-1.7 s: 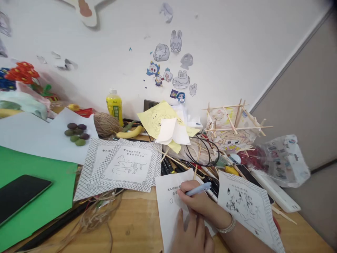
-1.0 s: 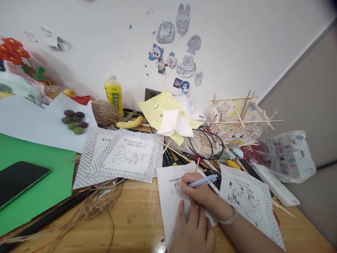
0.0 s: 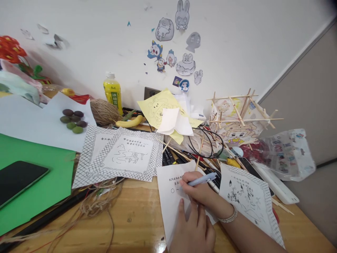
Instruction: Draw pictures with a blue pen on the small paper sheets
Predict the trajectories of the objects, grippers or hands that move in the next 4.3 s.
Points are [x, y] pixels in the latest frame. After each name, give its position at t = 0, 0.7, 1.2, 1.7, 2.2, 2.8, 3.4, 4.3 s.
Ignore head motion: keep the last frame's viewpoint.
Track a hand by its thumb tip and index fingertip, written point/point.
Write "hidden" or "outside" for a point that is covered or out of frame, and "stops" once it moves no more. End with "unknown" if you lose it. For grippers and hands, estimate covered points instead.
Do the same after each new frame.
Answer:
light blue pen: [201, 180] [206, 178] [207, 186] [200, 184] stops
left hand: [217, 247]/[208, 221] [214, 243]/[206, 221] [200, 226]/[198, 212] [202, 227]/[201, 215] [212, 237]/[202, 219] [214, 246]/[203, 221] stops
right hand: [181, 181]/[191, 188] [185, 174]/[193, 184] [187, 174]/[186, 174] [180, 186]/[190, 193] stops

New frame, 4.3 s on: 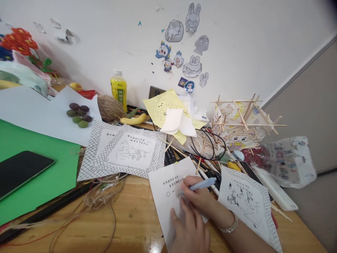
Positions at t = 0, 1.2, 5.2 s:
light blue pen: [201, 185] [212, 173] [198, 169]
left hand: [214, 247]/[203, 220] [200, 233]/[192, 216] unknown
right hand: [182, 184]/[192, 192] [195, 165]/[197, 176] [192, 164]/[189, 169]

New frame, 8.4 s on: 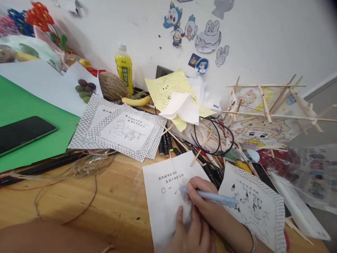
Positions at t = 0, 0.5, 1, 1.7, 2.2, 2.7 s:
light blue pen: [211, 196] [211, 195] [211, 193] [210, 193] [211, 193] [213, 203]
right hand: [188, 185]/[191, 201] [187, 186]/[192, 200] [188, 186]/[195, 199] [188, 188]/[195, 200] [190, 188]/[193, 201] [195, 183]/[192, 179]

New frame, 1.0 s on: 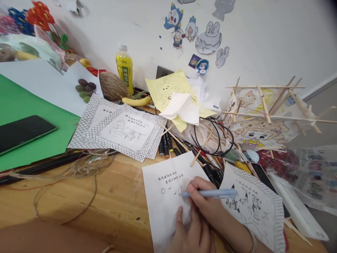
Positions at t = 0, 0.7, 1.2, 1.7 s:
light blue pen: [211, 193] [210, 193] [211, 194] [213, 203]
right hand: [188, 186]/[195, 199] [188, 188]/[195, 200] [190, 189]/[192, 201] [195, 183]/[192, 179]

